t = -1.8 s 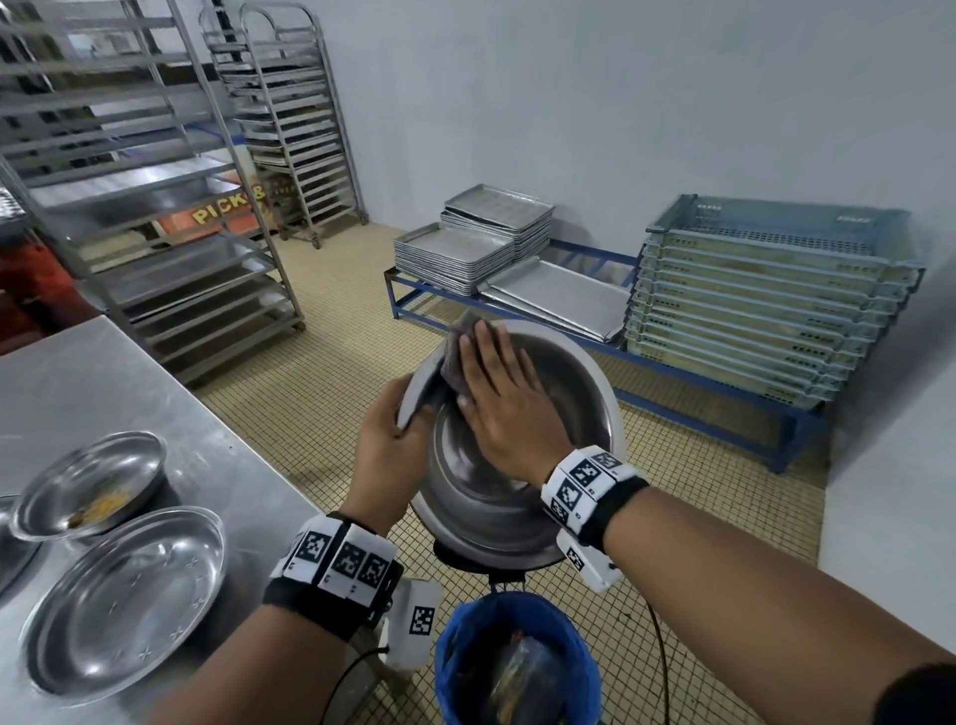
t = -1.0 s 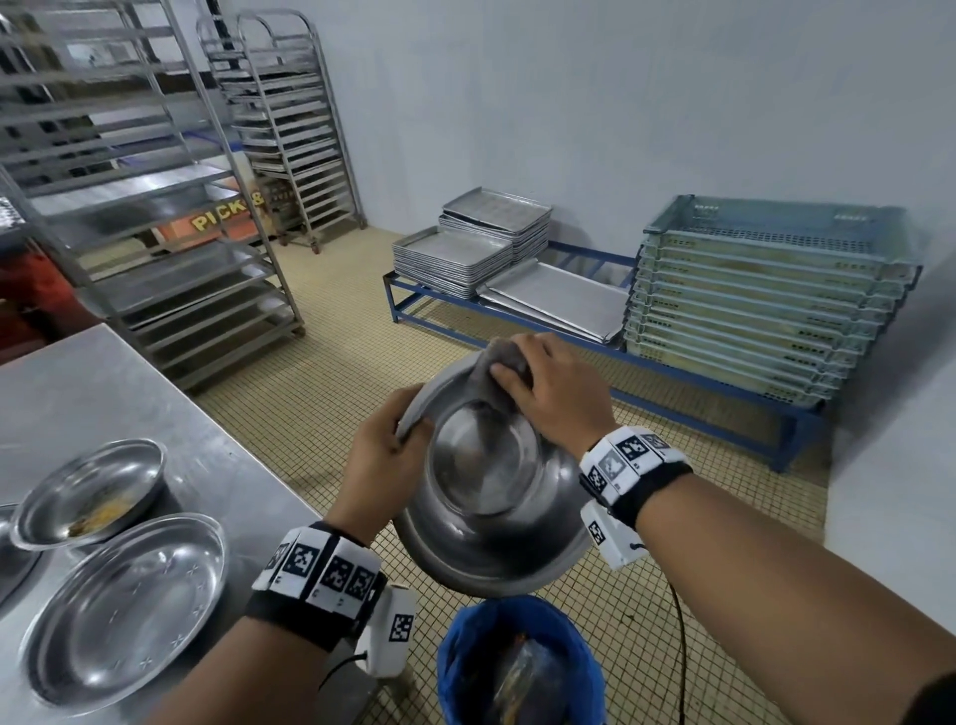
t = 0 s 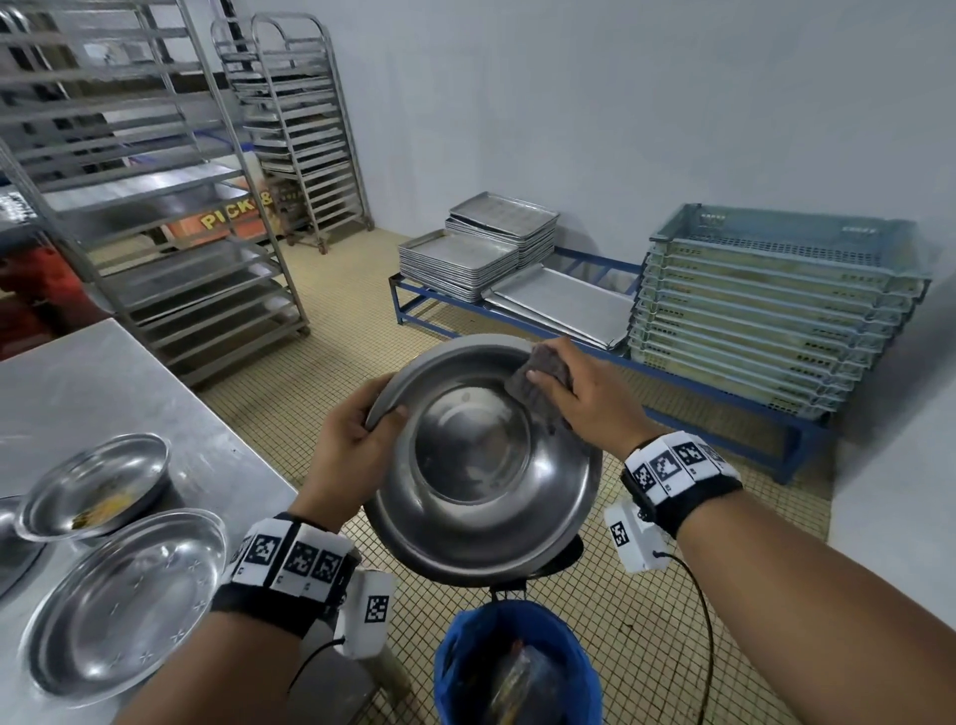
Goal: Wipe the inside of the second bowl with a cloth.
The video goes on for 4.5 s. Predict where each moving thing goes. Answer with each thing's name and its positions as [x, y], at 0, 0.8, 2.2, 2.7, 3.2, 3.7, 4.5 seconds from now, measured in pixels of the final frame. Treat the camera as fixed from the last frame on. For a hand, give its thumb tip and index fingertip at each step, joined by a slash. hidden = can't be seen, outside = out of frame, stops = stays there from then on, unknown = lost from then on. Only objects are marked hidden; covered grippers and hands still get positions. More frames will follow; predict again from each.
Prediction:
large stainless steel bowl: [481, 457] [492, 455] [488, 451] [490, 440] [489, 448] [488, 432] [495, 403]
gray cloth: [538, 380] [522, 364] [546, 357] [550, 343] [544, 349] [567, 349] [584, 331]
left hand: [402, 408]/[415, 382] [417, 406]/[429, 377] [423, 385]/[435, 362] [412, 382]/[421, 359] [434, 371]/[448, 340] [414, 375]/[423, 345] [410, 361]/[411, 332]
right hand: [533, 372]/[538, 354] [518, 357]/[527, 330] [530, 358]/[538, 339] [533, 350]/[543, 334] [529, 359]/[533, 333] [546, 354]/[554, 340] [563, 332]/[568, 322]

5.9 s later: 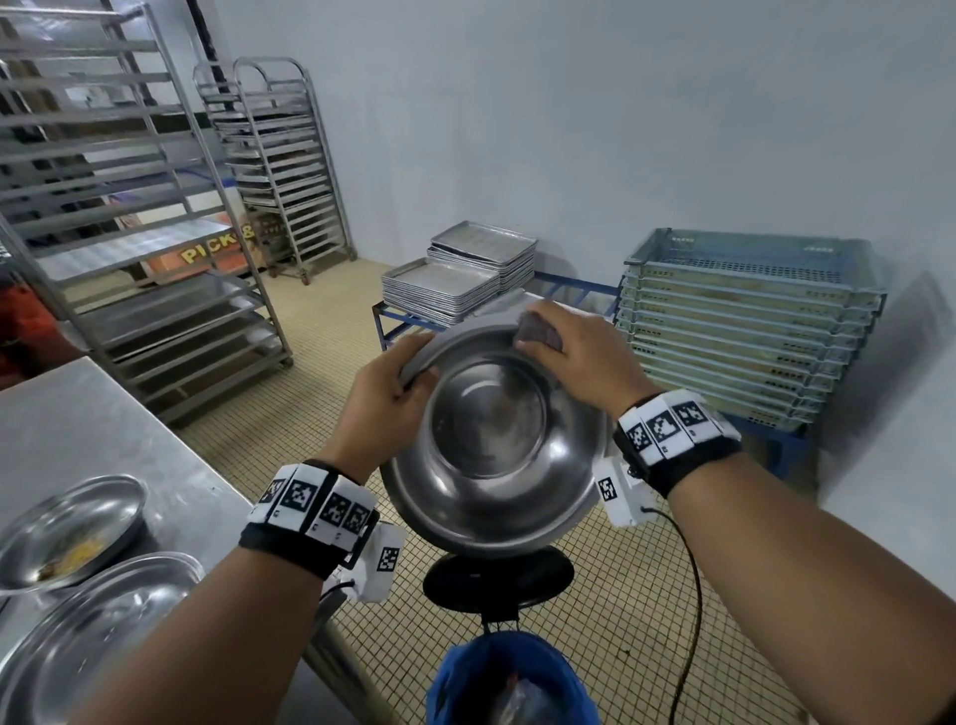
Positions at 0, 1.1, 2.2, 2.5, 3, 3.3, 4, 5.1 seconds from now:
large stainless steel bowl: [493, 433] [493, 412] [495, 412] [488, 396] [486, 418] [489, 422] [486, 403] [482, 341]
gray cloth: [536, 332] [558, 323] [551, 317] [580, 333] [565, 346] [550, 330] [574, 336] [590, 286]
left hand: [438, 369]/[453, 341] [423, 354]/[437, 327] [421, 353]/[429, 332] [403, 363]/[406, 333] [413, 361]/[424, 336] [416, 360]/[422, 337] [413, 356]/[414, 325] [384, 320]/[375, 292]
right hand: [517, 341]/[524, 320] [539, 329]/[542, 306] [533, 323]/[538, 303] [557, 333]/[561, 321] [542, 351]/[546, 336] [533, 337]/[537, 312] [552, 341]/[555, 325] [569, 286]/[574, 276]

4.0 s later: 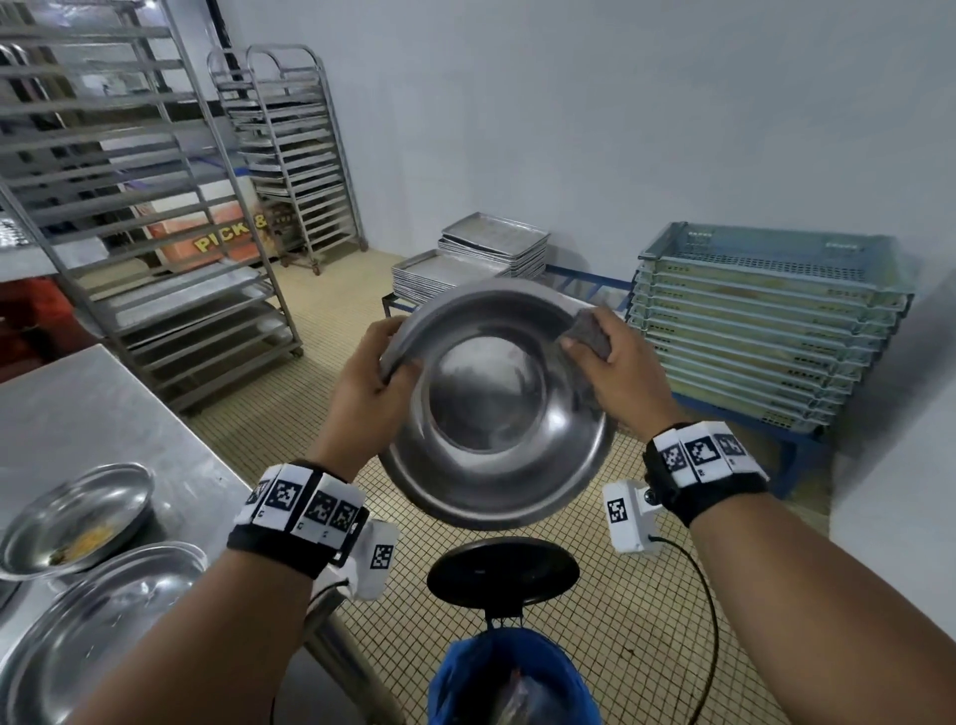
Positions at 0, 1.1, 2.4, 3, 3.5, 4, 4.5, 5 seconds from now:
large stainless steel bowl: [493, 402] [491, 338] [489, 373] [489, 388] [481, 382] [458, 428] [235, 606] outside
gray cloth: [586, 335] [604, 283] [600, 312] [589, 317] [587, 343] [553, 394] [379, 476] outside
left hand: [419, 353]/[421, 321] [389, 316]/[381, 287] [399, 326]/[399, 291] [402, 335]/[407, 298] [386, 366]/[376, 335] [351, 447]/[328, 427] [91, 656]/[65, 614] outside
right hand: [563, 340]/[566, 323] [582, 282]/[588, 272] [575, 315]/[581, 297] [567, 326]/[573, 298] [568, 344]/[572, 339] [535, 393]/[537, 389] [359, 481]/[367, 483] outside

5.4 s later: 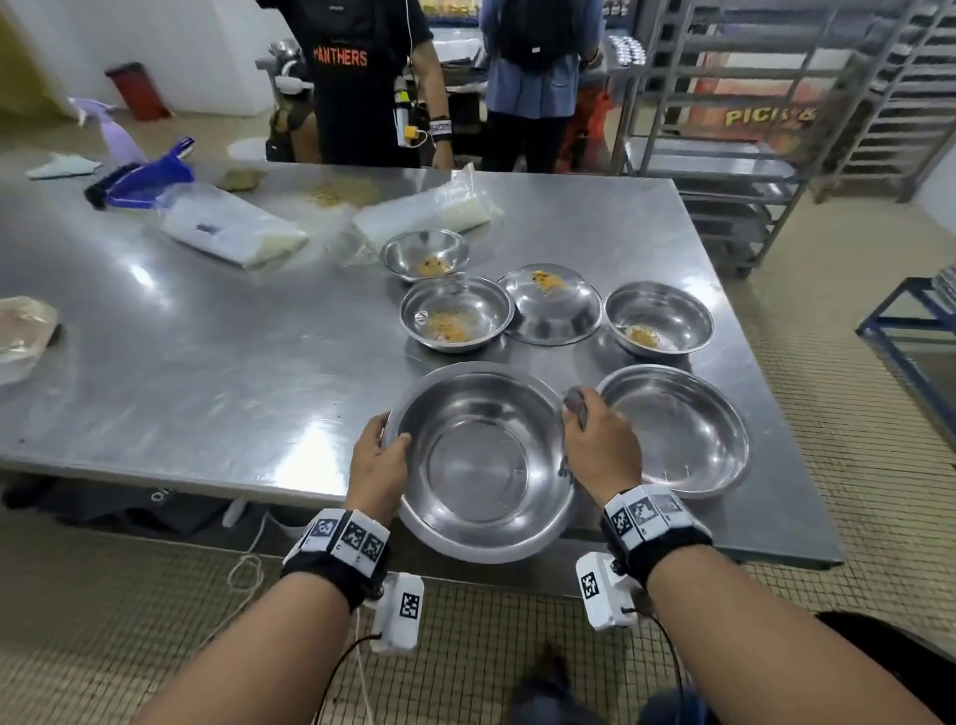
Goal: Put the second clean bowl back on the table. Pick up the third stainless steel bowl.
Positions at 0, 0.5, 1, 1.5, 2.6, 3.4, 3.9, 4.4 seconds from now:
large stainless steel bowl: [480, 462] [492, 424] [492, 422] [487, 416] stops
gray cloth: [575, 405] [545, 363] [548, 329] [516, 286] [553, 257] [904, 500] outside outside
medium stainless steel bowl: [456, 312] [456, 312] [456, 312] [456, 312] [492, 262] [761, 444] [881, 681] outside
left hand: [405, 433]/[406, 417] [419, 403]/[419, 389] [419, 377]/[413, 373] [406, 308]/[394, 305] [424, 266]/[429, 238] [714, 381]/[716, 347] [858, 595]/[877, 580] [911, 625]/outside
right hand: [565, 405]/[564, 399] [538, 369]/[540, 358] [542, 330]/[537, 328] [507, 287]/[502, 294] [536, 246]/[555, 240] [878, 485]/[902, 467] outside outside

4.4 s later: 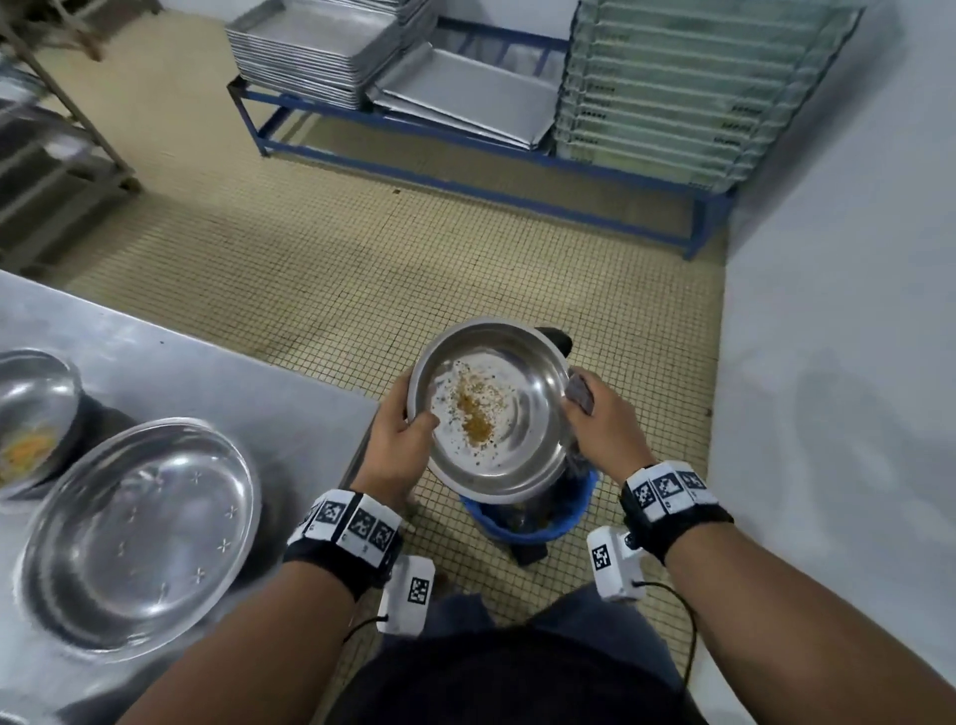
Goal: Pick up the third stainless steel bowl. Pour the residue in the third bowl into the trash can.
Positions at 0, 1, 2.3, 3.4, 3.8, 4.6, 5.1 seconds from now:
gray cloth: [577, 393] [592, 352] [526, 336] [507, 299] [505, 349] [550, 316] [548, 356]
medium stainless steel bowl: [491, 410] [538, 390] [536, 340] [544, 339] [525, 323] [541, 320] [554, 309]
left hand: [432, 419]/[441, 371] [505, 390]/[496, 344] [500, 308]/[490, 282] [499, 306]/[502, 279] [482, 302]/[479, 274] [502, 292]/[499, 264] [521, 288]/[516, 258]
right hand: [565, 398]/[568, 369] [590, 363]/[587, 337] [536, 341]/[515, 328] [522, 312]/[503, 294] [524, 363]/[489, 348] [557, 334]/[534, 317] [559, 375]/[533, 355]

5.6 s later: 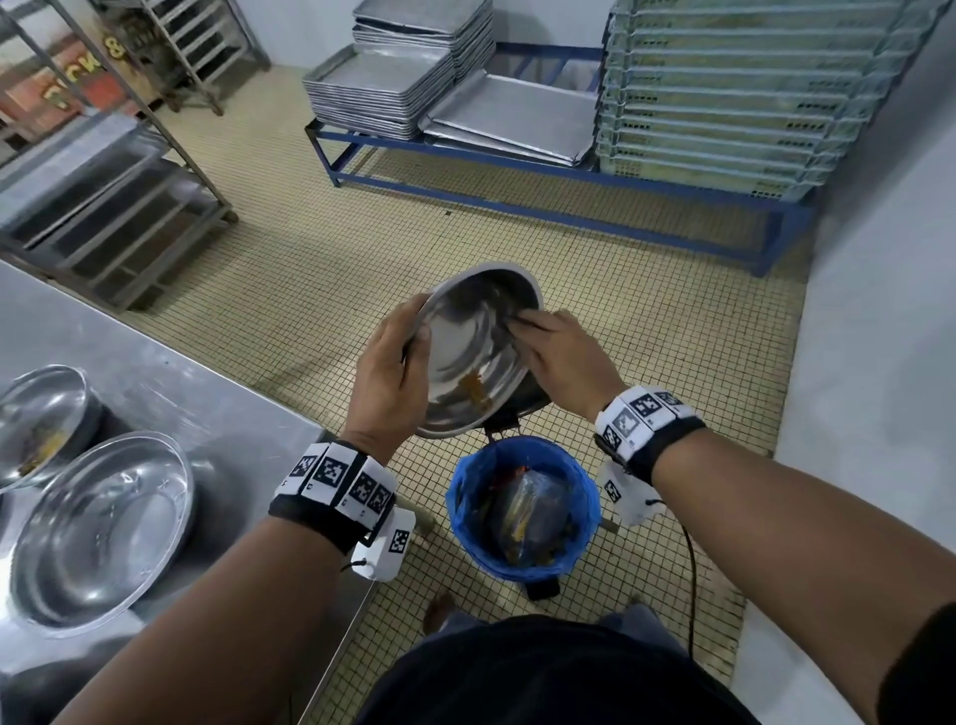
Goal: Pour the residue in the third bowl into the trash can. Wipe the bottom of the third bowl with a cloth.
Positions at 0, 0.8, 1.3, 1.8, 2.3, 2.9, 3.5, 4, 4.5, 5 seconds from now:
gray cloth: [512, 329] [475, 380] [479, 408] [480, 333] [470, 396] [481, 355] [498, 355] [450, 363] [421, 348] [493, 379]
medium stainless steel bowl: [475, 348] [467, 343] [471, 354] [473, 348] [465, 344] [465, 341] [448, 332] [445, 331] [468, 331] [434, 324]
left hand: [421, 330]/[428, 296] [412, 320]/[418, 285] [417, 326]/[424, 290] [419, 317]/[429, 286] [406, 319]/[411, 283] [403, 308]/[412, 276] [378, 302]/[387, 270] [366, 302]/[375, 273] [381, 301]/[390, 274] [358, 291]/[365, 259]
right hand: [519, 345]/[507, 325] [484, 396]/[465, 378] [491, 423]/[467, 410] [501, 362]/[478, 335] [484, 412]/[465, 394] [488, 367]/[475, 346] [497, 360]/[487, 336] [477, 386]/[456, 350] [441, 371]/[414, 330] [500, 381]/[472, 370]

